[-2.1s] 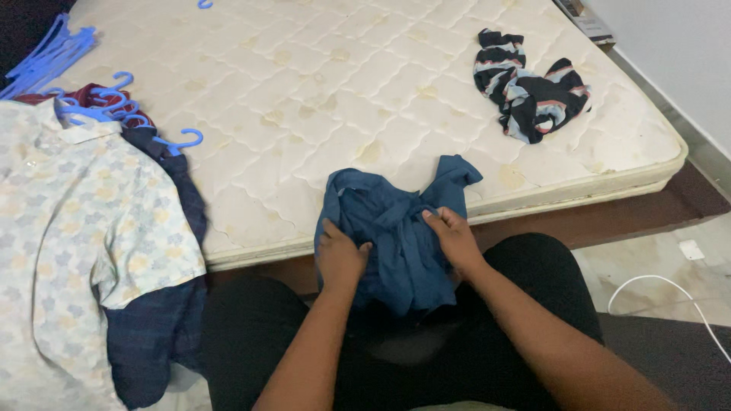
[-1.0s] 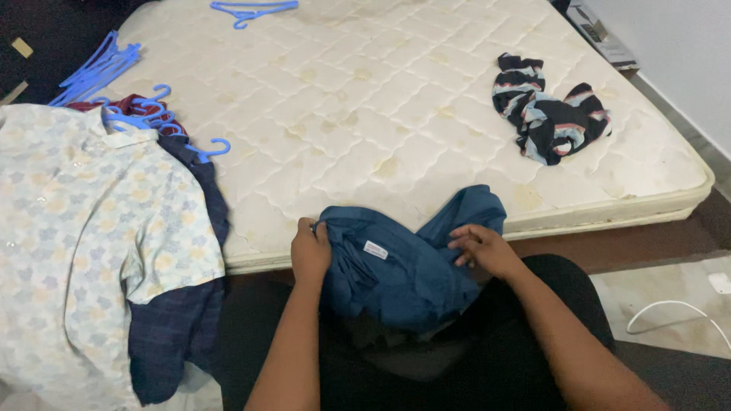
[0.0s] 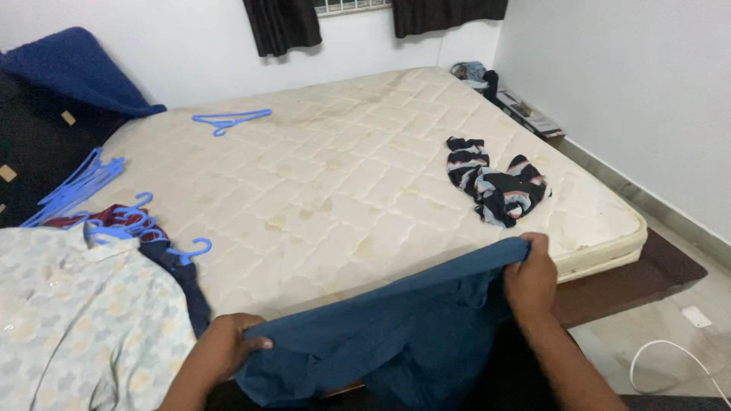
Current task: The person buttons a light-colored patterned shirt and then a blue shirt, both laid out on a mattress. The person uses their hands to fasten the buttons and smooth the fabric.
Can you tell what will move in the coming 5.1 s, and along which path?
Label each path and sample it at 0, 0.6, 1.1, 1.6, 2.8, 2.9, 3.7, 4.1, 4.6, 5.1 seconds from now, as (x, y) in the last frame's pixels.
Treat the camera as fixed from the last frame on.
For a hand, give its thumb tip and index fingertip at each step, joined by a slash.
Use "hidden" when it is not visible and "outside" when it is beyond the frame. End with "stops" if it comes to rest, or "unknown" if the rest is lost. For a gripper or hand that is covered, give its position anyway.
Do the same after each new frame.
blue long-sleeved shirt: (405, 337) (364, 244) (347, 254) (345, 255) (348, 259) (346, 259) (361, 273) (376, 282) (379, 308) (370, 300)
left hand: (266, 346)/(267, 333) (186, 184)/(187, 186) (292, 305)/(269, 284) (254, 336)/(208, 340) (274, 344)/(252, 346) (261, 338)/(250, 334) (278, 318)/(254, 315) (286, 361)/(283, 355) (303, 378)/(297, 378) (349, 326)/(348, 319)
right hand: (520, 253)/(529, 243) (475, 121)/(477, 102) (460, 244)/(474, 228) (483, 286)/(490, 284) (460, 293)/(463, 300) (467, 283)/(468, 292) (463, 280)/(479, 275) (491, 302)/(499, 300) (493, 332)/(513, 331) (449, 322)/(465, 325)

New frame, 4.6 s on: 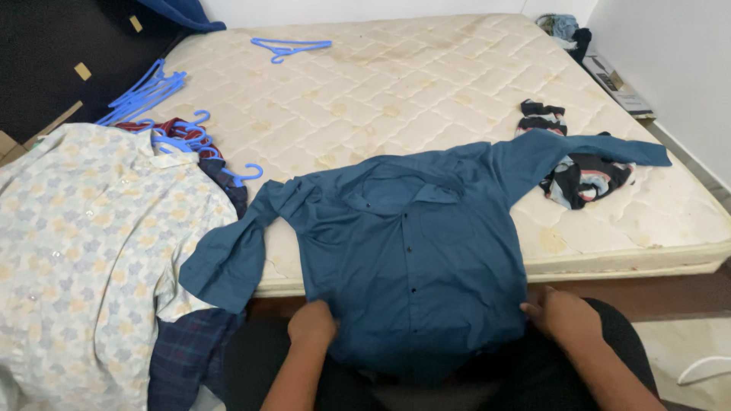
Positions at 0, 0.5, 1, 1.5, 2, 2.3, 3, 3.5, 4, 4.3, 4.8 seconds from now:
blue long-sleeved shirt: (410, 268) (403, 260) (397, 242) (396, 242) (399, 241) (401, 236) (404, 232) (400, 236) stops
left hand: (330, 320)/(324, 319) (379, 282)/(379, 275) (385, 233)/(388, 223) (399, 240)/(397, 235) (399, 241)/(396, 239) (391, 235)/(392, 233) (396, 260)/(402, 240) (404, 259)/(402, 254) (405, 260)/(401, 250) (402, 263)/(399, 255) (399, 262)/(401, 261)
right hand: (524, 309)/(545, 310) (480, 293)/(496, 297) (408, 241)/(411, 241) (402, 233)/(412, 237) (406, 239)/(412, 241) (412, 240)/(419, 242) (427, 227)/(426, 237) (429, 229)/(428, 237) (406, 259)/(416, 269) stops

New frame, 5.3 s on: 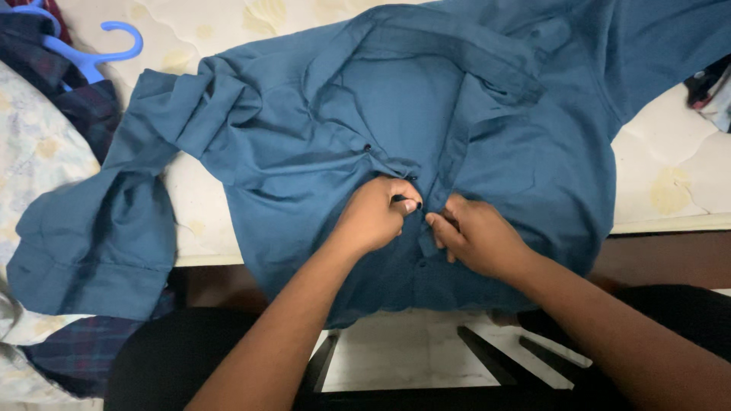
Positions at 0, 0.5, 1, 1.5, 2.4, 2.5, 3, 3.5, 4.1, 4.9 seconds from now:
blue long-sleeved shirt: (420, 169) (422, 165) (422, 163) (425, 161) (425, 169) (422, 173) (437, 171) (428, 169) (427, 179) (426, 177)
left hand: (414, 205)/(417, 204) (413, 203)/(414, 196) (408, 192)/(411, 192) (414, 186)/(418, 184) (408, 239)/(398, 206) (405, 232)/(397, 204) (441, 256)/(449, 213) (425, 257)/(431, 235) (428, 247)/(426, 237) (429, 270)/(434, 260)
right hand: (430, 219)/(442, 226) (437, 206)/(432, 207) (437, 200)/(430, 203) (424, 214)/(440, 217) (450, 262)/(452, 255) (447, 253)/(452, 244) (446, 239)/(458, 243) (442, 234)/(450, 244) (439, 244)/(447, 249) (482, 211)/(487, 219)

